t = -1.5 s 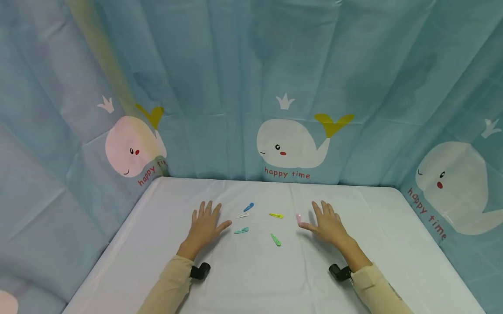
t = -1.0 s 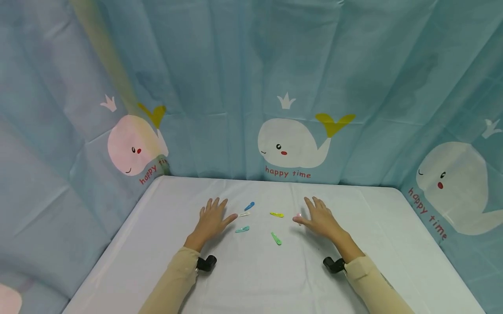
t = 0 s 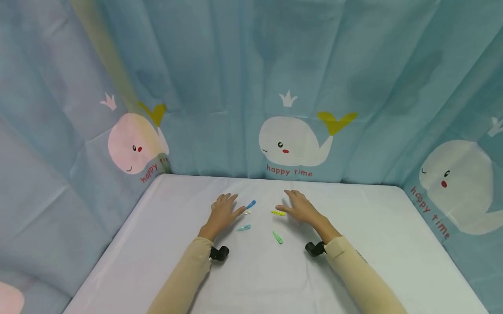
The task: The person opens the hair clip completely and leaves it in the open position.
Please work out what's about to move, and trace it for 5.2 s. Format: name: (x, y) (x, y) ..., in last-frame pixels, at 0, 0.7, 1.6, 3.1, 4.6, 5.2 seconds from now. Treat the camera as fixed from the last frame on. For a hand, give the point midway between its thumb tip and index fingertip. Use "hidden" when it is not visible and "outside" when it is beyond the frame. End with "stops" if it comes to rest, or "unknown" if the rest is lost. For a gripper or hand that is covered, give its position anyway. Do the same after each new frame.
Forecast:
blue hair clip: (251, 204) (251, 204) (251, 204) (252, 205) (263, 206) (265, 206)
left hand: (236, 202) (240, 201) (242, 206) (245, 208) (255, 207) (256, 205)
right hand: (276, 200) (262, 195) (248, 203) (250, 206) (261, 205) (263, 205)

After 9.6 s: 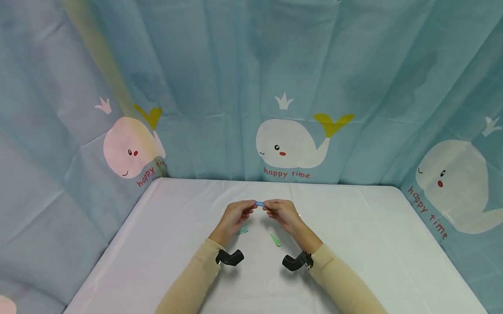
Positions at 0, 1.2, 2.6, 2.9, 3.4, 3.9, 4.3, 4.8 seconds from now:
blue hair clip: (259, 203) (246, 199) (243, 207) stops
left hand: (250, 203) (236, 200) (232, 208) (232, 213) (232, 217) (234, 220) (235, 219) (239, 218)
right hand: (259, 204) (246, 201) (245, 208) (243, 212) (242, 216) (240, 218) (242, 219) (246, 217)

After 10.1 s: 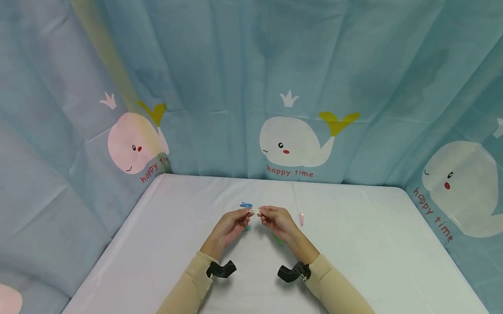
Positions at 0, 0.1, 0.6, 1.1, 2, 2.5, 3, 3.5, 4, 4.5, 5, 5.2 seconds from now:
white hair clip: (255, 211) (255, 211) (257, 212) (257, 211) (254, 212) (249, 211) (245, 213) (245, 216) stops
left hand: (244, 211) (244, 211) (246, 212) (247, 212) (244, 212) (238, 213) (235, 215) (234, 216) (230, 222) (234, 231) stops
right hand: (253, 211) (253, 211) (256, 212) (257, 212) (253, 214) (248, 212) (245, 214) (245, 216) (243, 221) (243, 226) (242, 229) (242, 230)

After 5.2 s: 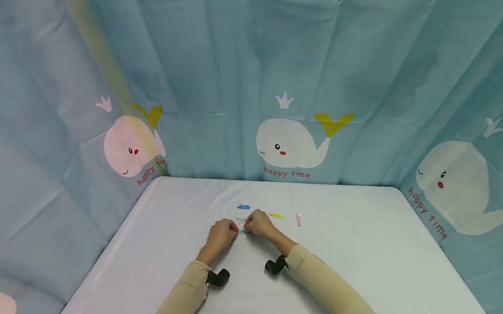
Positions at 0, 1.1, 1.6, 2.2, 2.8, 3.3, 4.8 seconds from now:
turquoise hair clip: (242, 231) (246, 226) (249, 222) (254, 220) (256, 218) (257, 217) (261, 218)
left hand: (231, 236) (236, 228) (240, 223) (244, 219) (245, 218) (248, 217) (252, 219)
right hand: (239, 232) (244, 224) (247, 219) (252, 219) (255, 218) (255, 218) (259, 218)

